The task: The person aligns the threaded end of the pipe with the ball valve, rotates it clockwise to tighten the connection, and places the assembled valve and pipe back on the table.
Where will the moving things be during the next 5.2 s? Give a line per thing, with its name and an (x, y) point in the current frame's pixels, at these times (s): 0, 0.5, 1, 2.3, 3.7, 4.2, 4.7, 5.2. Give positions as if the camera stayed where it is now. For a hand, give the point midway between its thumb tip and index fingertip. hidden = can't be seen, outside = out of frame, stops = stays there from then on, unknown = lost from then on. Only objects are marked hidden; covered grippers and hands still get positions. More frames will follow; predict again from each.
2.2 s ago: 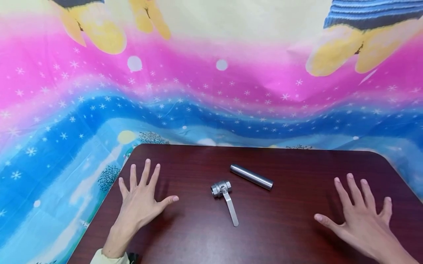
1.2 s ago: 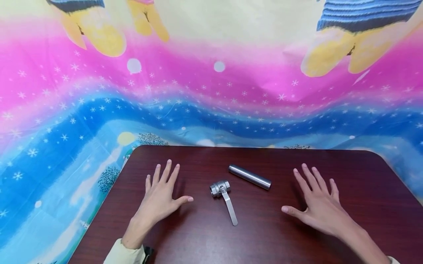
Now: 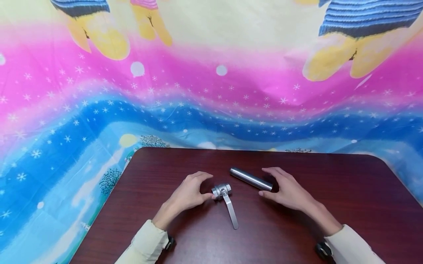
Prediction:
steel ball valve with lever handle: (224, 193) (224, 192) (224, 192) (218, 193) (204, 192) (201, 187) (200, 180) (202, 176)
steel threaded pipe: (251, 180) (250, 179) (251, 179) (252, 182) (266, 192) (275, 188) (279, 182) (278, 179)
left hand: (216, 187) (224, 191) (225, 191) (221, 189) (207, 187) (204, 182) (203, 176) (205, 172)
right hand: (264, 181) (258, 183) (258, 182) (261, 182) (273, 192) (281, 189) (286, 182) (286, 179)

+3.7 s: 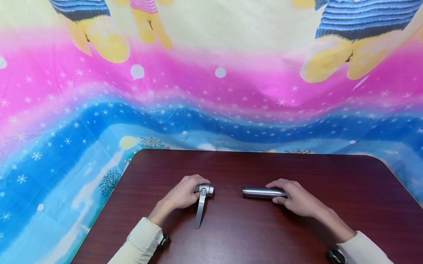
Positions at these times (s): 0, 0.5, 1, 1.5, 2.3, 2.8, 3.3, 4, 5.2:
steel ball valve with lever handle: (204, 193) (201, 189) (200, 181) (201, 177) (204, 174) (210, 175) (216, 175) (220, 177) (218, 178)
steel threaded pipe: (265, 193) (274, 189) (278, 183) (277, 179) (275, 176) (269, 175) (264, 175) (262, 176) (259, 176)
left hand: (207, 188) (204, 184) (203, 178) (204, 173) (207, 170) (213, 171) (219, 170) stops
right hand: (273, 193) (280, 189) (285, 183) (285, 180) (283, 177) (277, 175) (272, 175) (270, 176) (265, 175)

